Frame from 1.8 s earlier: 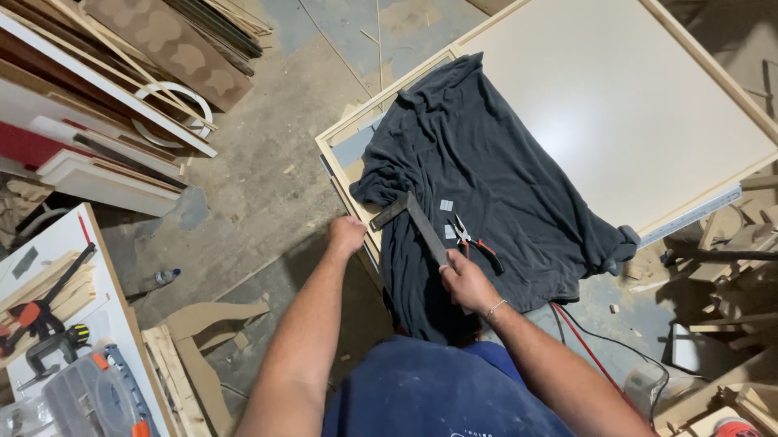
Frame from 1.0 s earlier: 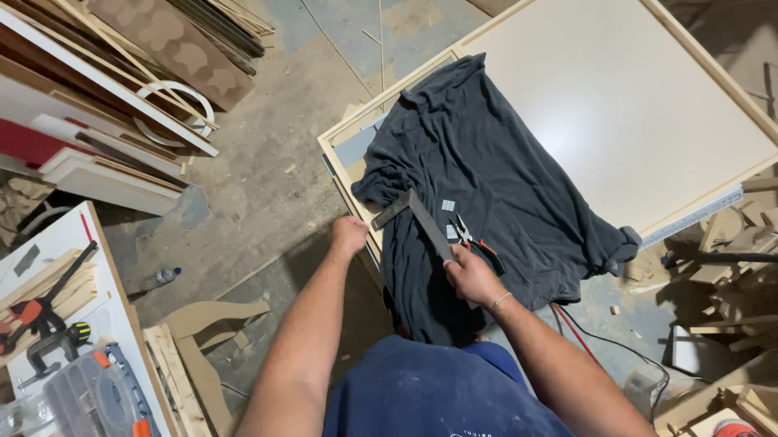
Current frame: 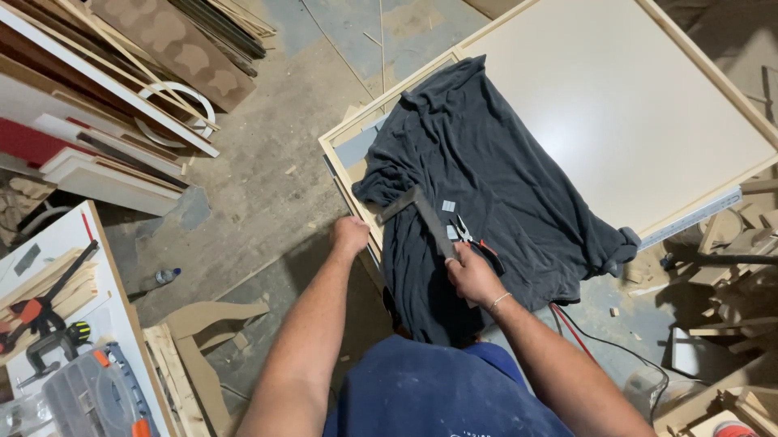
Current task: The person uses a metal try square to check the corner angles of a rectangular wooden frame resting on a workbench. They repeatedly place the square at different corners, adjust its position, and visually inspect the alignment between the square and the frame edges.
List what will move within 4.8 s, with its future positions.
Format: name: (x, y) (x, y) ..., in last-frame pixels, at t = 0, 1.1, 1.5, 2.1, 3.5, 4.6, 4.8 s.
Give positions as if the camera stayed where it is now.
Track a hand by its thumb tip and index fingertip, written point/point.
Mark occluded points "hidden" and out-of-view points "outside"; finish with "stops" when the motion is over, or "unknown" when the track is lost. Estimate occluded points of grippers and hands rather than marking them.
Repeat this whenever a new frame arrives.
metal try square: (428, 212) (423, 215) (421, 216) (422, 217) (479, 217) (536, 201) (534, 200)
left hand: (367, 230)/(369, 229) (368, 229)/(370, 228) (367, 229)/(369, 229) (368, 228)/(369, 228) (371, 227)/(361, 225) (414, 241)/(413, 238) (418, 239)/(414, 237)
right hand: (445, 264)/(445, 261) (445, 264)/(446, 266) (444, 266)/(445, 263) (445, 266)/(445, 265) (494, 275)/(487, 271) (539, 256)/(535, 248) (538, 254)/(534, 247)

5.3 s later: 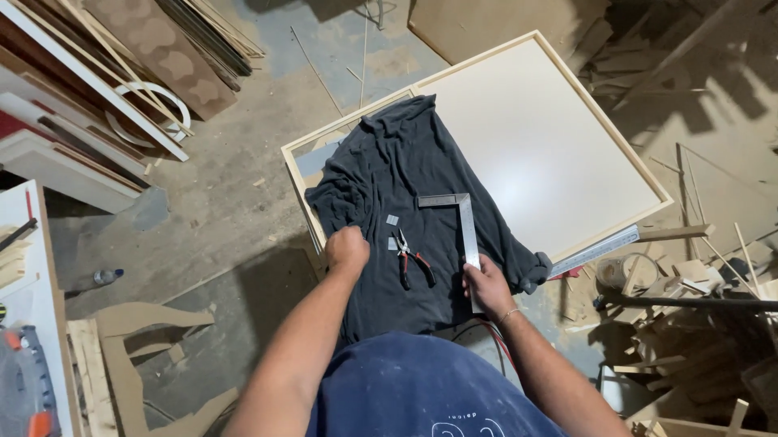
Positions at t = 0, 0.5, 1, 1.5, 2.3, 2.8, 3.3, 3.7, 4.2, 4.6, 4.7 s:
metal try square: (467, 222) (465, 222) (464, 230) (464, 230) (466, 219) (468, 213) (406, 279) (419, 279) (413, 310) (418, 314) (422, 314)
left hand: (359, 241)/(358, 243) (336, 292)/(337, 296) (332, 296)/(330, 299) (339, 311)/(339, 312) (390, 342)/(391, 344) (410, 328)/(410, 329) (403, 345)/(402, 345) (360, 322)/(360, 321) (350, 325)/(349, 325) (356, 323)/(353, 326) (357, 323)/(355, 325)
right hand: (465, 266)/(463, 260) (461, 270)/(477, 250) (376, 344)/(363, 325) (363, 355)/(358, 353) (467, 275)/(472, 233) (480, 253)/(479, 243) (453, 310)/(441, 302) (451, 313)/(444, 307) (457, 356)/(440, 331) (457, 361)/(439, 328) (459, 362)/(441, 326)

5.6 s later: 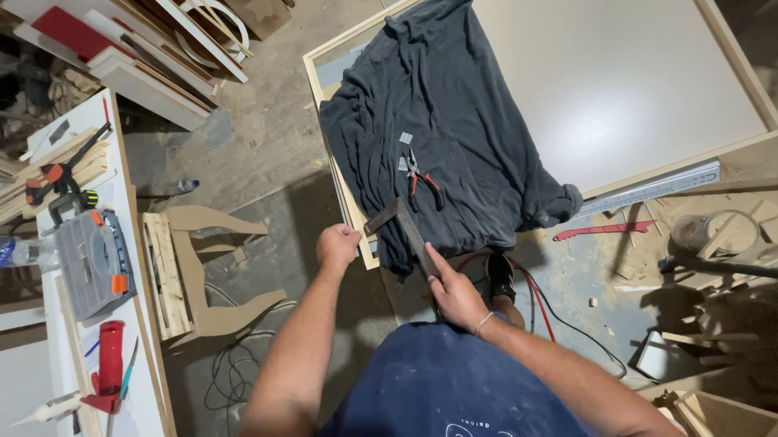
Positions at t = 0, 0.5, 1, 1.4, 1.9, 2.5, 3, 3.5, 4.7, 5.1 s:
metal try square: (411, 229) (414, 228) (409, 232) (408, 233) (408, 239) (418, 235) (411, 243) (411, 249) (405, 252) (403, 254)
right hand: (434, 281)/(428, 243) (434, 279)/(430, 241) (432, 281)/(426, 243) (429, 284)/(425, 246) (423, 291)/(423, 254) (435, 289)/(433, 251) (416, 296)/(422, 261) (414, 303)/(421, 267) (411, 307)/(417, 270) (411, 309)/(416, 272)

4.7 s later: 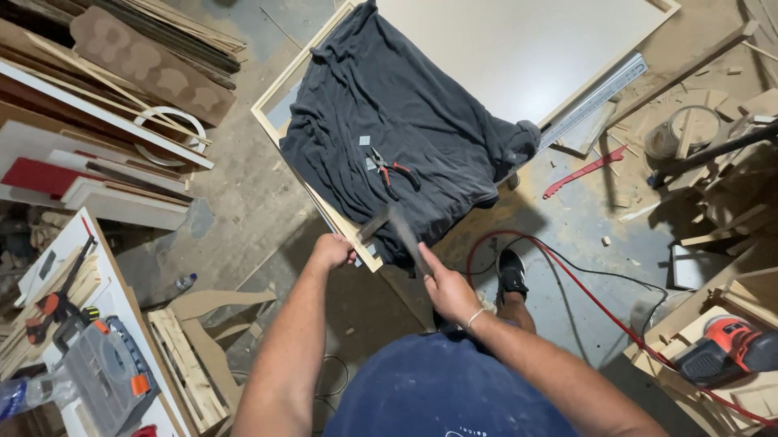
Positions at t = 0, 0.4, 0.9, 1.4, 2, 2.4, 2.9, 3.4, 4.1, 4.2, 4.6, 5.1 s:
metal try square: (404, 229) (402, 232) (402, 232) (402, 233) (401, 242) (404, 244) (402, 248) (398, 248) (399, 246) (399, 244) (398, 244) (409, 242)
right hand: (429, 278)/(421, 243) (429, 280)/(421, 244) (427, 280)/(419, 245) (426, 285)/(419, 248) (419, 293)/(416, 257) (417, 300)/(419, 261) (413, 302)/(415, 265) (412, 302)/(412, 265) (415, 299)/(415, 262) (416, 299)/(415, 261) (415, 298)/(414, 261) (419, 296)/(421, 259)

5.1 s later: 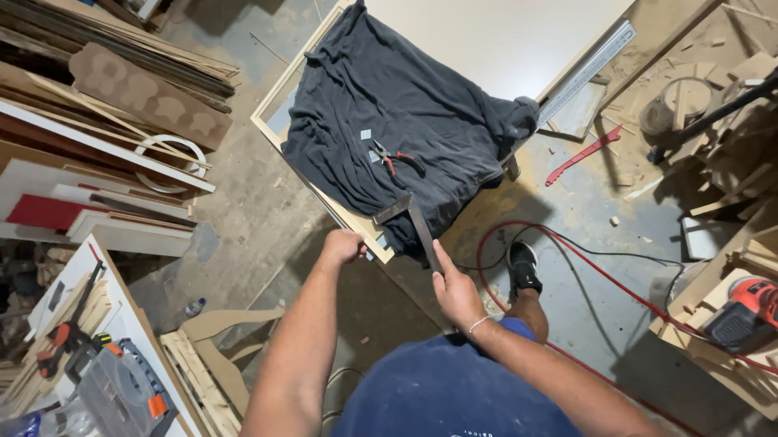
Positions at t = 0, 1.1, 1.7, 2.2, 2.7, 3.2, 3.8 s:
metal try square: (421, 223) (521, 125) (493, 77) (493, 88) (491, 112) (477, 107) (481, 109)
left hand: (361, 240)/(364, 243) (417, 222)/(390, 225) (397, 223)/(396, 240) (347, 211)/(348, 211) (335, 174)/(335, 159) (345, 152)/(341, 155) (314, 143)/(319, 145)
right hand: (436, 276)/(434, 240) (544, 171)/(546, 136) (522, 123)/(517, 85) (513, 134)/(519, 96) (503, 164)/(514, 126) (488, 158)/(499, 120) (487, 160)/(502, 120)

